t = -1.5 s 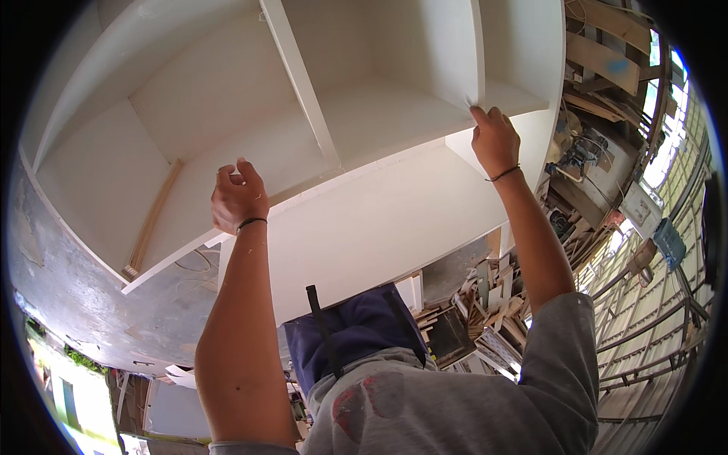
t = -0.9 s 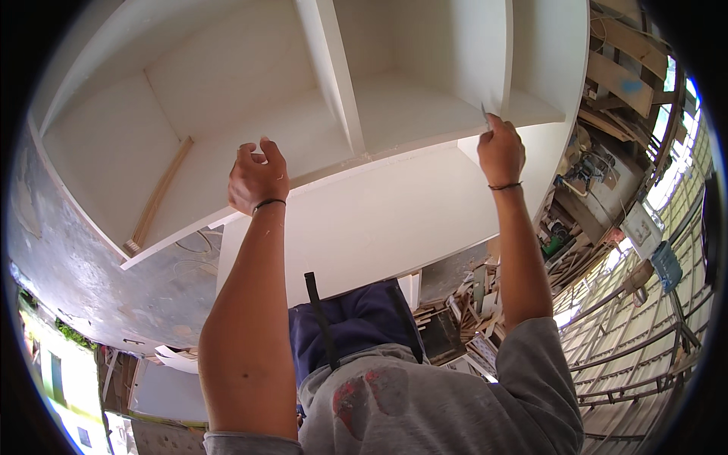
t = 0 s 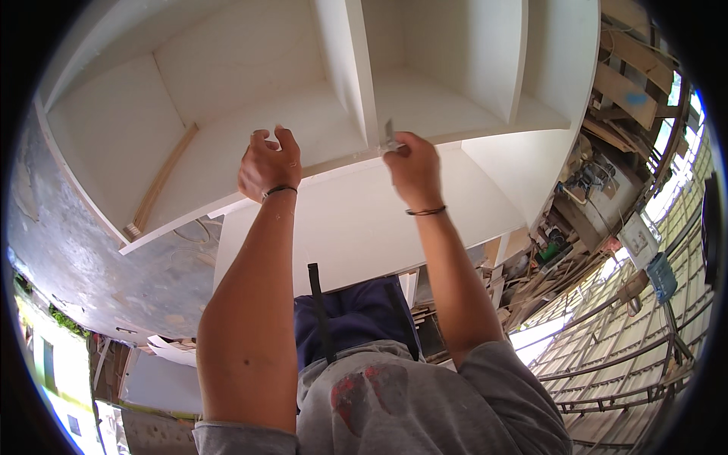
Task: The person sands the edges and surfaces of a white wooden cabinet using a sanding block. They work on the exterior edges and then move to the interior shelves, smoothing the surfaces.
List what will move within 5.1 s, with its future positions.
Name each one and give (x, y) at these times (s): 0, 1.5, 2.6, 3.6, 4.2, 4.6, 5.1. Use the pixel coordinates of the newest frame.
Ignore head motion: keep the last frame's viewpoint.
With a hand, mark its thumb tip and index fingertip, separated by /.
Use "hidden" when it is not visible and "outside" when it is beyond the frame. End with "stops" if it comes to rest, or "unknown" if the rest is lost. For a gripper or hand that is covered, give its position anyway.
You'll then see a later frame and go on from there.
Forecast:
thin metal scraper blade: (390, 139) (395, 145) (483, 124) hidden (459, 77) (454, 79) (472, 84)
left hand: (280, 129)/(269, 137) (278, 132)/(272, 137) (278, 132)/(274, 136) (278, 133)/(273, 137) (278, 129)/(269, 133) (168, 186)/(158, 215) (201, 190)/(211, 194)
right hand: (402, 151)/(404, 137) (407, 150)/(406, 139) (480, 137)/(478, 124) (429, 138)/(429, 136) (455, 90)/(459, 77) (454, 90)/(456, 76) (468, 96)/(473, 85)

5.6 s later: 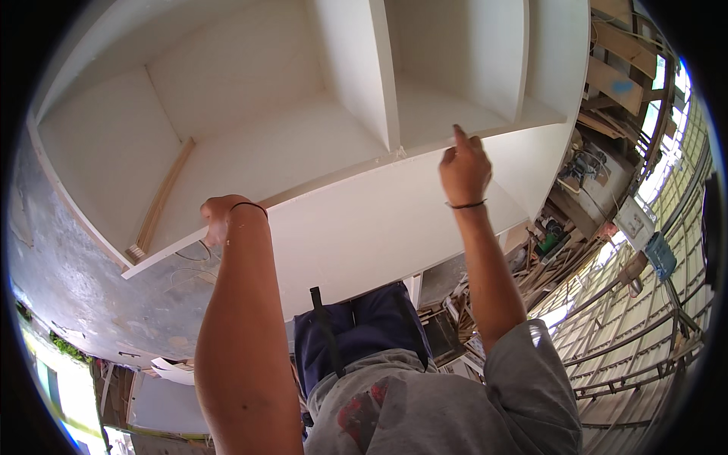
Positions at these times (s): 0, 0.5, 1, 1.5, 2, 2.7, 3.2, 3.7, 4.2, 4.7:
thin metal scraper blade: hidden hidden hidden (418, 145) (451, 126) (440, 132) (403, 150) (426, 170) (508, 164) (500, 108)
left hand: (212, 210)/(222, 215) (213, 208)/(220, 215) (216, 206)/(223, 214) (220, 208)/(226, 217) (223, 210)/(228, 218) (223, 207)/(228, 216) (226, 208)/(220, 212) (215, 204)/(206, 199) (229, 190)/(221, 174) (271, 191)/(254, 190)
right hand: (453, 150)/(453, 127) (438, 153)/(437, 128) (413, 157)/(412, 138) (422, 152)/(421, 140) (447, 143)/(446, 141) (439, 146)/(437, 134) (407, 167)/(402, 152) (419, 181)/(419, 171) (504, 176)/(508, 163) (504, 126)/(499, 115)

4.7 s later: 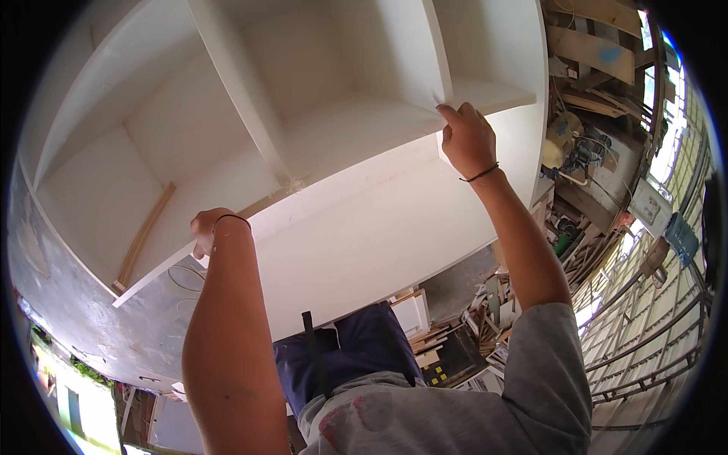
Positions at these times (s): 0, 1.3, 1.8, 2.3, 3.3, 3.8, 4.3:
thin metal scraper blade: (438, 105) (442, 111) (434, 113) (444, 112) (399, 132) (388, 133) (311, 171)
left hand: (222, 229)/(209, 229) (214, 230)/(212, 248) (210, 233)/(211, 253) (205, 231)/(208, 251) (208, 230)/(209, 250) stops
right hand: (447, 125)/(438, 113) (460, 125)/(449, 113) (440, 127)/(429, 113) (449, 127)/(439, 112) (423, 137)/(411, 123) (410, 140)/(397, 128) (345, 173)/(334, 160)

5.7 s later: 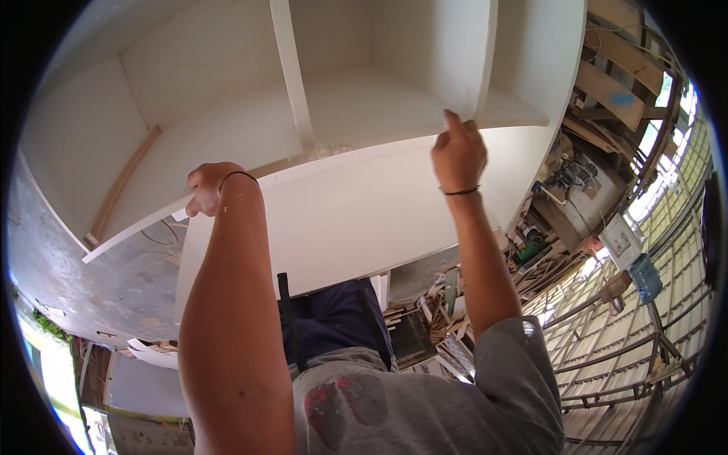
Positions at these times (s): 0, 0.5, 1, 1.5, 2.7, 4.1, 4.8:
thin metal scraper blade: hidden (455, 118) (440, 87) (425, 51) (429, 46) (425, 51) hidden
left hand: (197, 183)/(195, 202) (200, 177)/(199, 195) (197, 177)/(197, 194) (190, 170)/(188, 184) outside (157, 179)/(147, 218) (166, 192)/(151, 223)
right hand: (444, 134)/(442, 114) (447, 135)/(448, 113) (434, 103)/(436, 88) (428, 63)/(430, 52) (430, 59)/(433, 49) (424, 62)/(428, 52) unknown

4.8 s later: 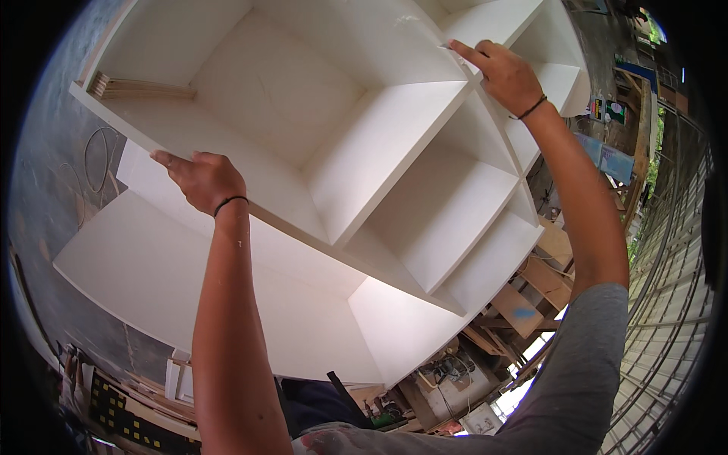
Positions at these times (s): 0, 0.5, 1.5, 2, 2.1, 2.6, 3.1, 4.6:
thin metal scraper blade: (446, 47) (458, 84) (460, 85) (462, 88) (439, 58) (431, 39) (423, 38) (460, 87)
right hand: (485, 65)/(452, 47) (489, 82)/(456, 73) (493, 84)/(461, 83) (495, 85)/(459, 79) (484, 65)/(444, 59) (473, 41)/(436, 39) (468, 39)/(428, 36) (490, 80)/(457, 75)

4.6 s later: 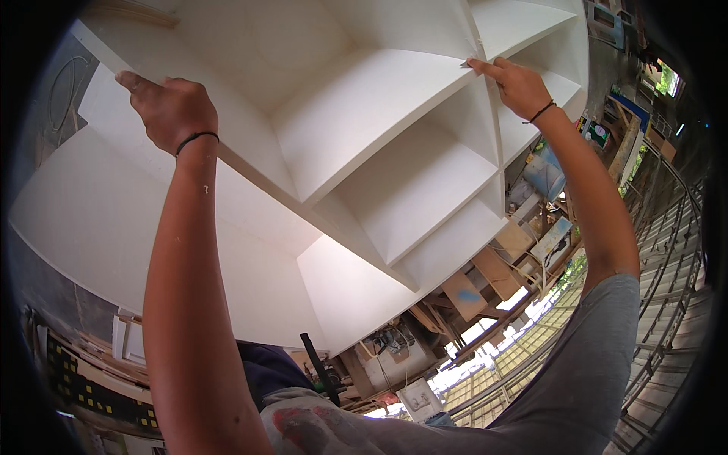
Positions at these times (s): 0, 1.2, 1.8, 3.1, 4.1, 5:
thin metal scraper blade: (465, 65) (459, 58) (445, 9) (449, 14) (449, 31) hidden
right hand: (498, 66)/(467, 52) (494, 56)/(463, 43) (489, 26)/(453, 15) (489, 38)/(454, 23) (492, 47)/(458, 35) (499, 125)/(501, 98)

